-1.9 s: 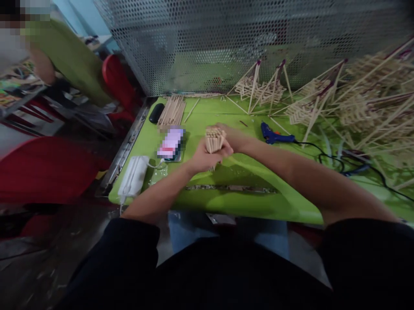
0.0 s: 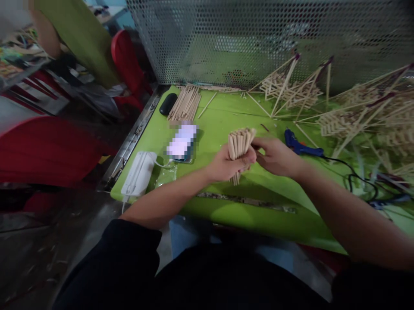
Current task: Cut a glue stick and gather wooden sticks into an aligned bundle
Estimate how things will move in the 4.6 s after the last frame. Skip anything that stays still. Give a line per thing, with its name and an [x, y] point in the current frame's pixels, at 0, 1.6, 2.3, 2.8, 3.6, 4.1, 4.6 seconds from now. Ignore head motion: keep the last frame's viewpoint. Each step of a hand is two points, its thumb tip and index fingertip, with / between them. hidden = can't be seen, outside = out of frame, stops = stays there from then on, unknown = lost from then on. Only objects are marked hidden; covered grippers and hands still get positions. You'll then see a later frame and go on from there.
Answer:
large bundle of wooden sticks: [239, 150] [240, 149] [243, 147] [239, 144] [246, 146] [245, 146] [243, 143]
left hand: [259, 159]/[248, 161] [263, 160]/[249, 158] [264, 158]/[250, 158] [263, 158]/[253, 158] [264, 153]/[258, 152] [262, 154]/[258, 153] [263, 152]/[254, 154]
right hand: [245, 151]/[241, 153] [244, 170]/[242, 174] [245, 167]/[246, 172] [247, 166]/[247, 171] [247, 166]/[251, 173] [249, 165]/[249, 169] [247, 167]/[252, 173]

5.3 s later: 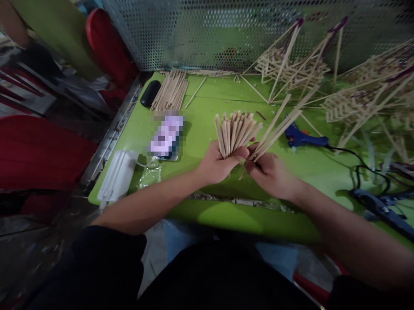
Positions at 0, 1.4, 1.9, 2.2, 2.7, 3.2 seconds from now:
large bundle of wooden sticks: [234, 139] [266, 162] [241, 86] [241, 117] stops
small bunch of wooden sticks: hidden [281, 139] [219, 68] [212, 110] [251, 79] [297, 117]
left hand: [254, 154]/[246, 155] [258, 175]/[258, 166] [242, 149]/[235, 134] [243, 154]/[240, 156] [242, 153]/[241, 152] outside

